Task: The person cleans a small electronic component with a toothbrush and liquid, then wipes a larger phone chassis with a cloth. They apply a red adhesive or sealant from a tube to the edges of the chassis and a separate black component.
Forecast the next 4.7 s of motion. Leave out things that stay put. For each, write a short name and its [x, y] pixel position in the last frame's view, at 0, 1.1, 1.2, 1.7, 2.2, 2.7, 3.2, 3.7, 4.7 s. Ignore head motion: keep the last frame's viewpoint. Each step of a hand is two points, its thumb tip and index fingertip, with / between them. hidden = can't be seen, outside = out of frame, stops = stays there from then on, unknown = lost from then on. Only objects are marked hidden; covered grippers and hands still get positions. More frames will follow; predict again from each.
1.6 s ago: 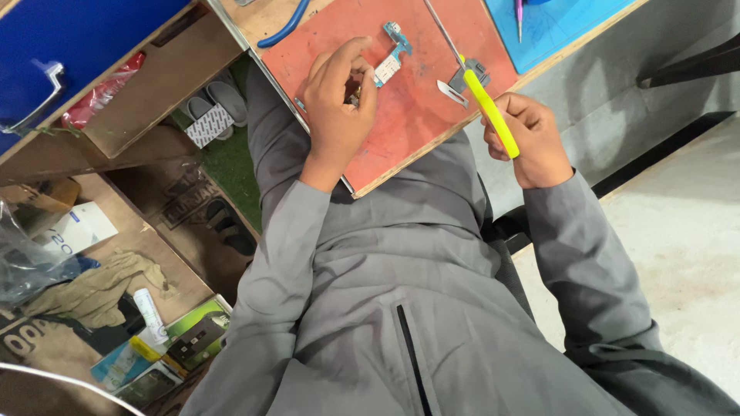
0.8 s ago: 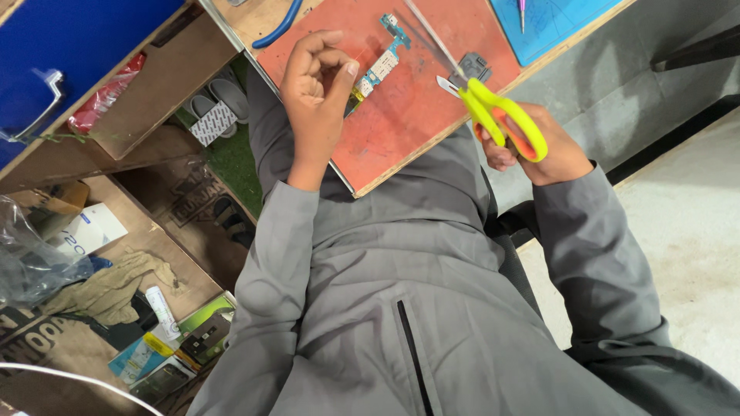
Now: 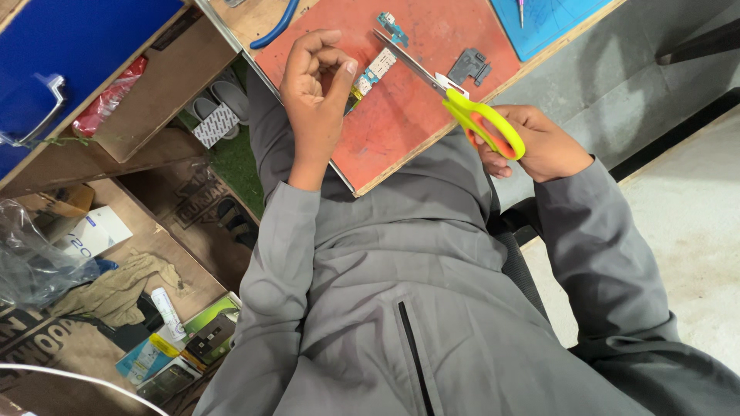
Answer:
yellow-handled scissors: [458, 102] [467, 89] [468, 89] [439, 131] [427, 130] [423, 132] [422, 132] [423, 129] [511, 32]
left hand: [352, 66]/[336, 36] [346, 63]/[329, 37] [346, 63]/[329, 36] [345, 58]/[326, 32] [341, 58]/[325, 36] [341, 50]/[321, 31] [341, 45]/[320, 25] [336, 54]/[316, 32] [277, 102]/[218, 74]
right hand: [482, 120]/[476, 145] [491, 112]/[485, 134] [492, 109]/[486, 136] [468, 162]/[494, 149] [452, 164]/[481, 147] [447, 166]/[479, 149] [443, 162]/[470, 149] [450, 161]/[479, 154] [513, 70]/[537, 68]

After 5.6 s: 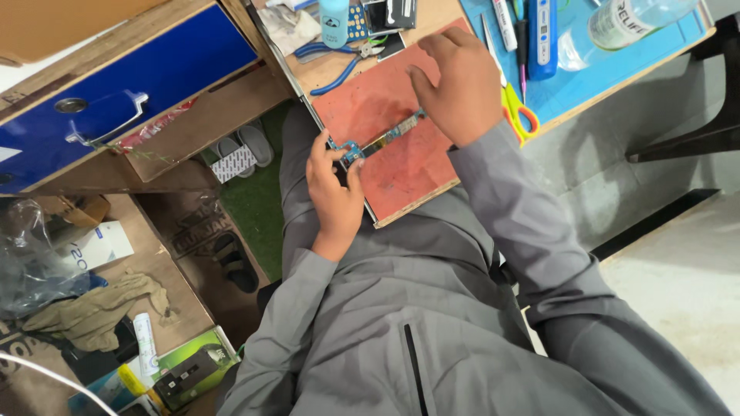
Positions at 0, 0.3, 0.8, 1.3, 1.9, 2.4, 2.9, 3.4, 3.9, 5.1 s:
blue flex circuit board strip: [391, 135] [384, 143] [381, 148] [394, 149] stops
light blue needle-tip squeeze bottle: [334, 20] [334, 20] [350, 27] [470, 164] [461, 169] [456, 167] [471, 158] [473, 157] stops
left hand: [361, 161]/[329, 131] [359, 163]/[326, 132] [351, 165]/[345, 151] [365, 180]/[366, 177] [360, 183]/[372, 183] [362, 184]/[373, 183] [364, 185]/[371, 184] [362, 184]/[370, 185] [361, 185]/[370, 185] [343, 179]/[352, 172]
right hand: [415, 70]/[424, 44] [341, 44]/outside [347, 7]/[353, 6] [458, 184]/[472, 145] [453, 185]/[457, 148] [448, 185]/[451, 147] [457, 176]/[473, 140] [459, 174]/[475, 138] [459, 175]/[476, 138] [463, 173]/[482, 137]

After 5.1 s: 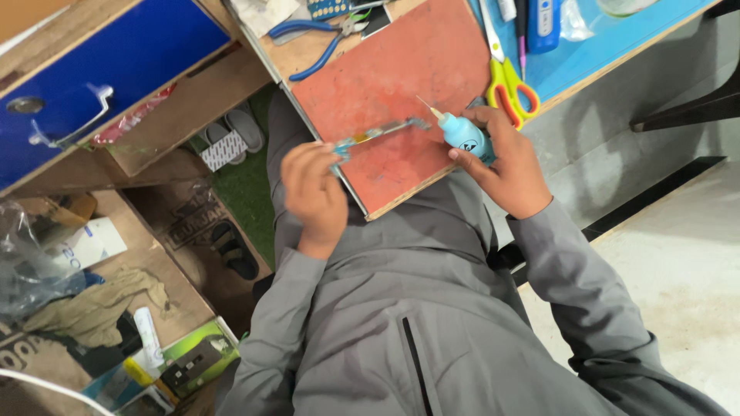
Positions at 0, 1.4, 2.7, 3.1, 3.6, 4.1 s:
blue flex circuit board strip: [375, 133] [321, 128] [391, 76] [394, 67] stops
light blue needle-tip squeeze bottle: [466, 136] [491, 124] [494, 126] [475, 134] [461, 145] [438, 115]
left hand: [325, 167]/[333, 159] [295, 133]/[286, 130] [342, 101]/[328, 92] [348, 98]/[333, 61] [346, 99]/[340, 77] [348, 105]/[344, 97]
right hand: [451, 155]/[470, 114] [472, 140]/[498, 106] [471, 141]/[498, 105] [457, 155]/[478, 111] [440, 167]/[452, 127] [420, 135]/[440, 100]

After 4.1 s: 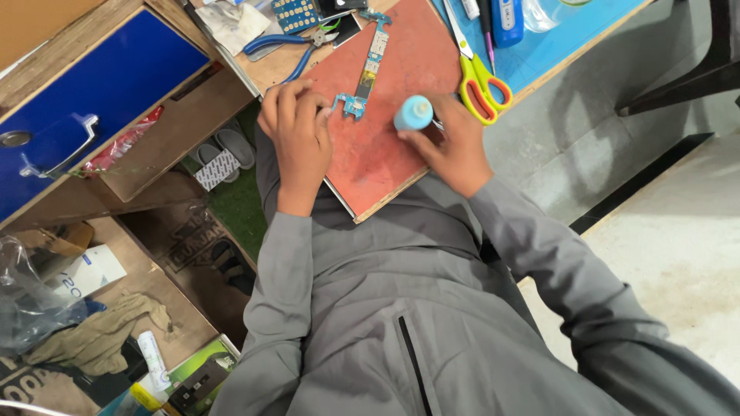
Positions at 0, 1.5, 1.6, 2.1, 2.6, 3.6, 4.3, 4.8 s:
blue flex circuit board strip: [371, 68] [359, 100] [356, 98] [356, 98] [356, 98] [355, 101] [358, 116] [358, 116]
light blue needle-tip squeeze bottle: [414, 114] [413, 53] stops
clear plastic spray bottle: [557, 8] [553, 119] [467, 192] [419, 219] [414, 207] [405, 203] [408, 203] [410, 208]
left hand: [329, 112]/[324, 105] [347, 157]/[342, 158] [348, 157]/[342, 158] [344, 158]/[339, 158] [342, 155]/[337, 156] [343, 159]/[336, 160] [354, 177]/[343, 180] [355, 177]/[344, 179]
right hand: [401, 135]/[417, 100] [553, 120]/[631, 47] [461, 205]/[494, 122] [404, 221]/[400, 152] [438, 206]/[446, 128] [398, 196]/[423, 126] [400, 198]/[424, 135] [399, 201]/[426, 140]

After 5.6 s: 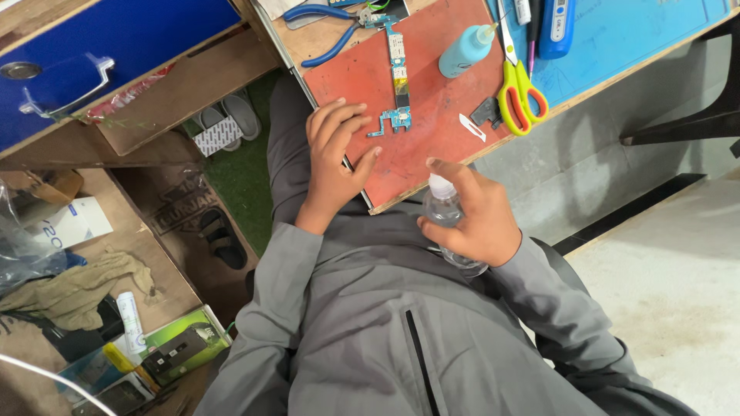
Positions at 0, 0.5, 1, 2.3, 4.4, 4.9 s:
blue flex circuit board strip: [399, 73] [399, 73] [399, 73] [404, 105] [407, 146] [404, 147]
clear plastic spray bottle: [451, 223] [461, 217] [466, 213] [470, 210] [676, 8] [676, 8]
left hand: [376, 149]/[367, 123] [372, 150]/[364, 128] [372, 149]/[365, 128] [370, 166]/[368, 165] [385, 171]/[382, 154] [383, 171]/[380, 152]
right hand: [424, 220]/[432, 158] [433, 211]/[457, 149] [439, 203]/[473, 143] [442, 197]/[485, 145] unknown

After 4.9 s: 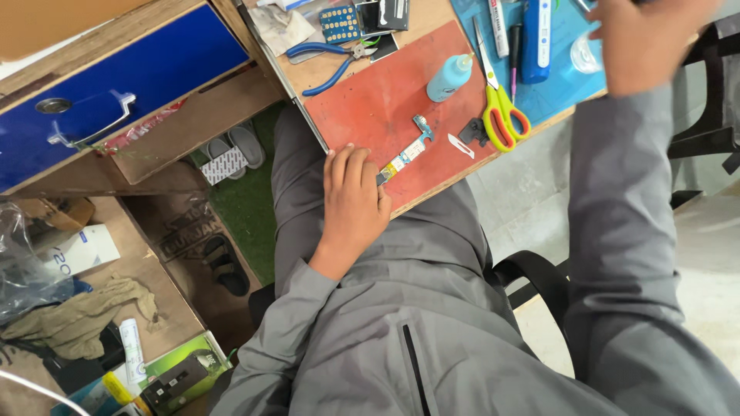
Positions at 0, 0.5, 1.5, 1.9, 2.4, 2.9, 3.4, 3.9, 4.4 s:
blue flex circuit board strip: [397, 164] [395, 158] [397, 157] [397, 153] [402, 150] [399, 149] [399, 149] [394, 149] [393, 148]
blue and green toothbrush: hidden [567, 137] [460, 161] [422, 187] [415, 188] [418, 186] [394, 187] [396, 202] [390, 178]
left hand: [378, 187]/[374, 169] [374, 179]/[370, 159] [383, 173]/[380, 161] [381, 174]/[377, 162] [381, 178]/[368, 151] [364, 182]/[359, 147] [364, 178]/[348, 147] [358, 174]/[345, 145] [358, 177]/[344, 148]

